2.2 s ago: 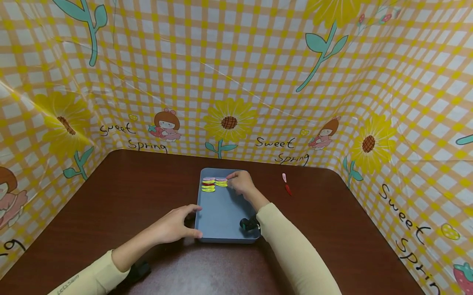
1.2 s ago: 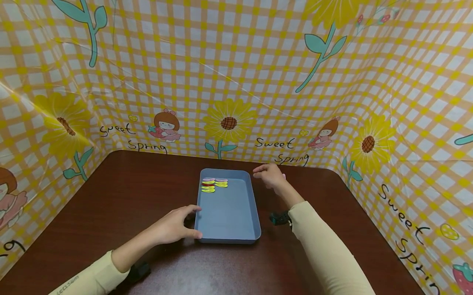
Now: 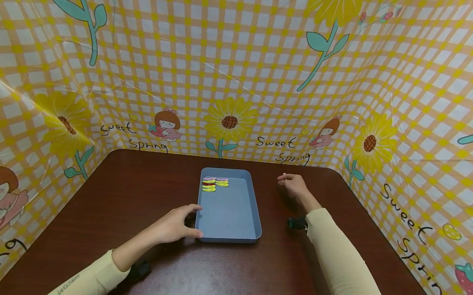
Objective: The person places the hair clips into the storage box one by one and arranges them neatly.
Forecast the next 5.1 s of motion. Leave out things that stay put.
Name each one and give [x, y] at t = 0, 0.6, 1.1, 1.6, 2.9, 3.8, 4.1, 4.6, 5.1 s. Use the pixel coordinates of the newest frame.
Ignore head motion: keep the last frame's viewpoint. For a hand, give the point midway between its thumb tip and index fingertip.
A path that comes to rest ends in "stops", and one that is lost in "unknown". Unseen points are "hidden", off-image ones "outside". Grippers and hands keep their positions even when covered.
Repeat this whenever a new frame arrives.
right hand: [291, 180] [297, 181] [298, 183] [304, 186] [304, 191] [305, 190] [305, 190] [305, 190] [301, 185]

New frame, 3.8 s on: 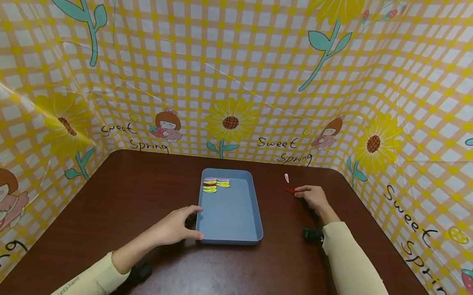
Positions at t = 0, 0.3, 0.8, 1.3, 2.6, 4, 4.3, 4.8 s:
red hair clip: [290, 191] [291, 191] [290, 191] [287, 186] [258, 174] [226, 179] [225, 182] [223, 186]
right hand: [307, 191] [307, 191] [307, 191] [302, 186] [273, 174] [244, 180] [242, 182] [241, 186]

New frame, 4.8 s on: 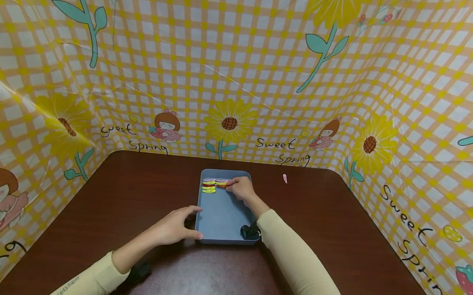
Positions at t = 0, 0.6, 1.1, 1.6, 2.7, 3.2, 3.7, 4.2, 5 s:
right hand: [239, 186] [239, 187] [239, 187] [239, 186] [264, 172] [274, 172] [283, 174] [288, 175] [296, 177]

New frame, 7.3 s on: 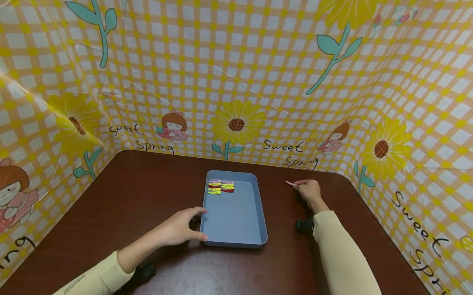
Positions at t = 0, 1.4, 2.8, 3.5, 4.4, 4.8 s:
pink hair clip: [290, 184] [277, 176] [249, 175] [236, 179] [228, 189] [227, 190]
right hand: [306, 185] [293, 177] [266, 176] [253, 179] [244, 188] [244, 189]

